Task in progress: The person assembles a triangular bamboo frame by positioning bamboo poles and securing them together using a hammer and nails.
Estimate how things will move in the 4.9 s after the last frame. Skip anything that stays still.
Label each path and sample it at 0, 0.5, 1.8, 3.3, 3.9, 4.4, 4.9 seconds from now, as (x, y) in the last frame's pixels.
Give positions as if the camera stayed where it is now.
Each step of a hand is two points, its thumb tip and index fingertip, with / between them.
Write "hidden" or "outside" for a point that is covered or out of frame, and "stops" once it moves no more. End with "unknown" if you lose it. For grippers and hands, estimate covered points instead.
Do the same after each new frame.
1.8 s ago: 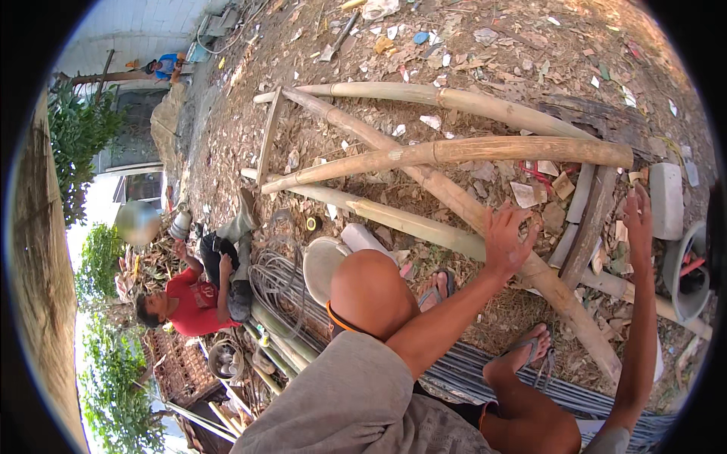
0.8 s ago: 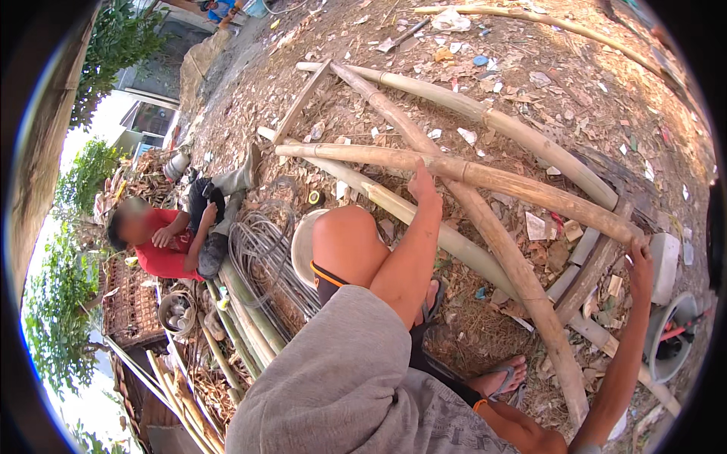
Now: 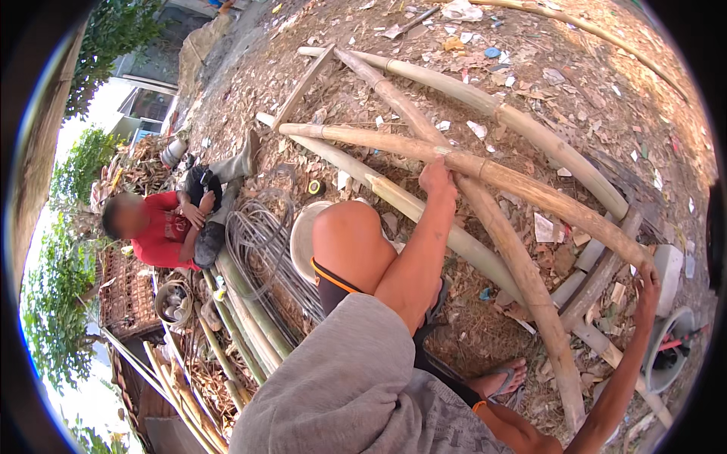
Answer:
tan bamboo pole: (459, 161) (470, 160) (547, 179) (537, 164) (561, 180) stops
left hand: (436, 152)/(438, 154) (445, 142)/(431, 148) (537, 162)/(514, 159) (557, 153)/(546, 129) (595, 178)/(583, 157) (596, 181)/(585, 163) (598, 181)/(587, 163)
right hand: (645, 268)/(642, 259) (647, 255)/(641, 255) (638, 236)/(637, 244) (662, 339)/(661, 341) (652, 359)/(655, 355) (648, 358)/(654, 350) (682, 328)/(684, 325)

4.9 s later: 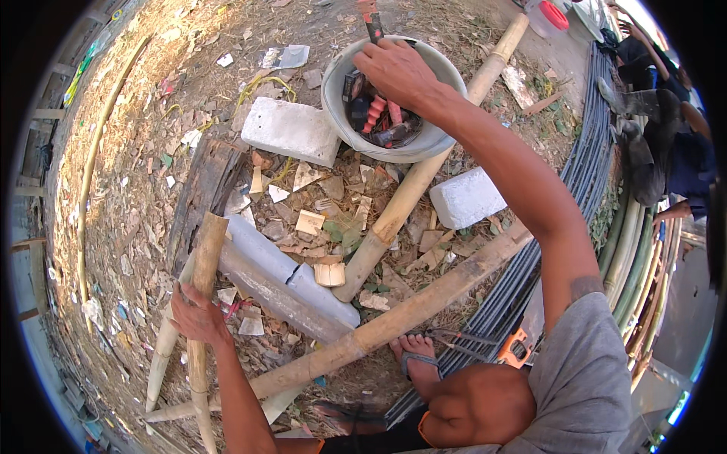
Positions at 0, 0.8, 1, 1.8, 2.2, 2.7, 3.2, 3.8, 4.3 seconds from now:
tan bamboo pole: (198, 322) (198, 318) (196, 320) (198, 318) (192, 329) (205, 425) stops
hammer with red and black handle: (384, 68) (516, 119) (515, 137) (507, 128) stops
metal nail: hidden hidden hidden hidden (394, 135) (316, 332) hidden hidden hidden
left hand: (186, 284)/(177, 285) (188, 280)/(177, 282) (186, 281)/(175, 284) (188, 279)/(178, 281) (178, 282)/(166, 285) (306, 336)/(307, 320) (299, 343)/(295, 341) (300, 324)/(296, 323) (306, 320)/(299, 320)
right hand: (367, 70)/(363, 65) (497, 98)/(507, 107) (502, 111)/(511, 114) (416, 112)/(420, 111) (406, 139)/(407, 142) (322, 341)/(320, 329) (383, 318)/(341, 303) (385, 322)/(345, 301) (486, 129)/(507, 117)

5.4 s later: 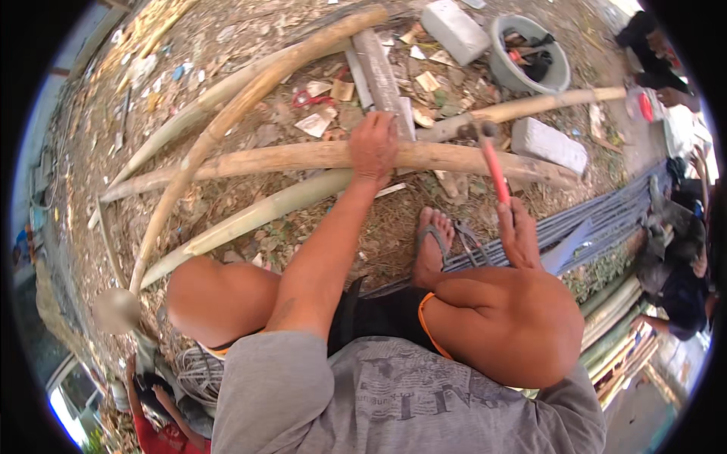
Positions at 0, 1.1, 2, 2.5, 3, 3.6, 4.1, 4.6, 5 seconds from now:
hammer with red and black handle: (501, 191) (485, 197) (491, 175) (490, 178) (478, 176) (479, 175) (468, 172) (504, 140) (506, 123)
left hand: (396, 121)/(392, 117) (418, 139)/(414, 136) (413, 135)/(410, 131) (375, 123)/(365, 141) (376, 123)/(366, 142) (375, 116)/(365, 136) (369, 126)/(361, 144) (364, 126)/(356, 138) (362, 134)/(353, 143)
right hand: (501, 206)/(501, 207) (486, 211)/(489, 209) (489, 188)/(492, 190) (491, 194)/(495, 194) (508, 178)/(504, 178) (485, 183)/(488, 193) (475, 186)/(479, 191) (505, 151)/(516, 153) (529, 109)/(537, 100)

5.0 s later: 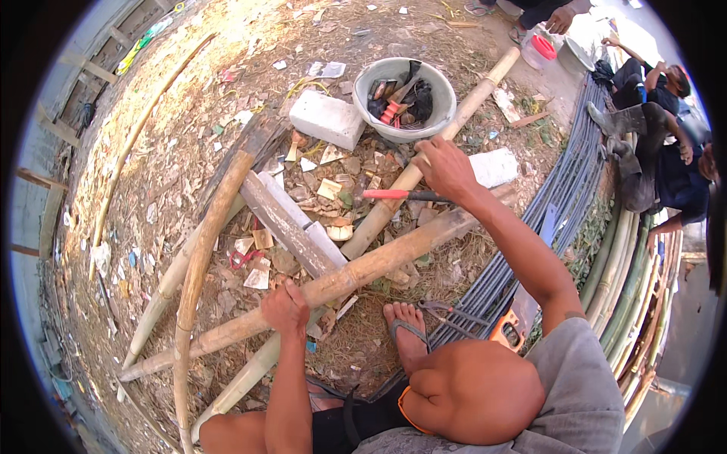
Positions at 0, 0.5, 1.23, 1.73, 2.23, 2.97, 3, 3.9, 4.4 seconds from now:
hammer with red and black handle: (409, 195) (409, 195) (409, 195) (409, 195) (409, 195) (409, 195) (409, 195) (407, 179) (420, 280)
metal nail: hidden hidden hidden hidden hidden (370, 200) (363, 211) (329, 285) (334, 283)
left hand: (291, 282)/(291, 289) (288, 293)/(292, 299) (292, 293)/(297, 299) (291, 292)/(293, 299) (291, 293)/(294, 302) (293, 283)/(293, 292) (292, 282)/(292, 290) (334, 287)/(330, 283) (335, 285)/(332, 280)
right hand: (416, 163)/(419, 146) (417, 119)/(415, 119) (417, 127)/(419, 124) (403, 114)/(404, 118) (412, 128)/(413, 125) (382, 190)/(377, 189) (375, 207)/(366, 205) (423, 181)/(421, 174) (422, 292)/(429, 285)

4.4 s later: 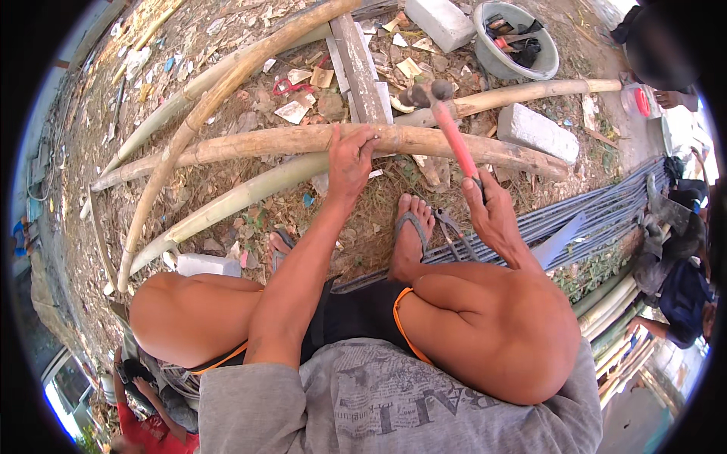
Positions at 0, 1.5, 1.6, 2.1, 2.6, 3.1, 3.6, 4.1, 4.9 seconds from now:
tan bamboo pole: (207, 107) (207, 107) (207, 107) (207, 107) (207, 107) (207, 107) (207, 107) (207, 107) (176, 143)
hammer with red and black handle: (469, 170) (454, 176) (464, 170) (474, 170) (502, 189) (450, 183) (449, 183) (454, 151) (466, 117)
left hand: (375, 141)/(375, 135) (337, 110)/(328, 119) (330, 109)/(321, 128) (326, 112)/(320, 132) (326, 111)/(321, 131) (333, 110)/(325, 128) (329, 112)/(322, 132) (332, 111)/(324, 130) (186, 175)/(169, 153)
right hand: (465, 182)/(470, 185) (459, 187)/(465, 187) (462, 182)/(468, 184) (468, 181)/(471, 182) (456, 192)/(457, 189) (452, 189)/(461, 192) (444, 193)/(451, 194) (456, 163)/(465, 170) (485, 134)/(487, 120)

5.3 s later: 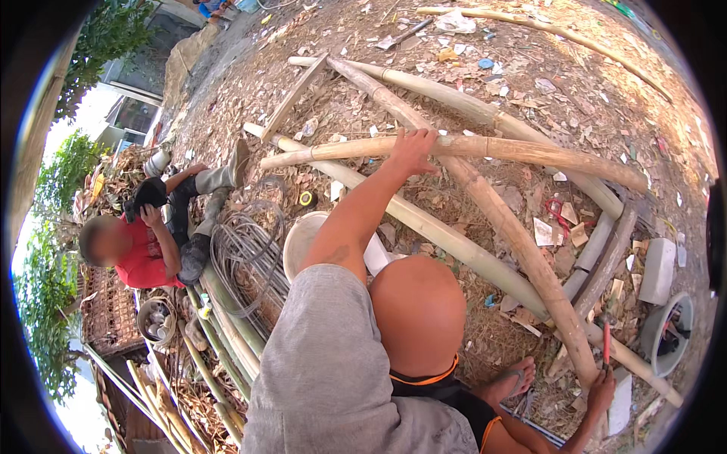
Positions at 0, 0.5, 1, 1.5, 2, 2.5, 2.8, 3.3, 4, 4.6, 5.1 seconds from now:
tan bamboo pole: (443, 145) (439, 146) (451, 139) (451, 153) (450, 149) (458, 146) (493, 148) (501, 166) (489, 161) (530, 165) (573, 195)
left hand: (437, 174)/(436, 133) (420, 154)/(420, 130) (425, 146)/(426, 130) (421, 153)/(425, 140) (421, 153)/(423, 139) (425, 147)/(432, 133) (409, 138)/(422, 123) (406, 151)/(425, 130) (409, 160)/(431, 127) (611, 211)/(609, 191) (621, 225)/(621, 203)
right hand: (604, 373)/(611, 367) (606, 373)/(612, 370) (606, 374)/(611, 372) (607, 373)/(611, 373) (608, 372)/(610, 375) (605, 377)/(609, 377) (609, 359)/(628, 351) (635, 215)/(642, 231) (635, 219)/(643, 222) (629, 212)/(641, 216) (629, 221)/(642, 225)

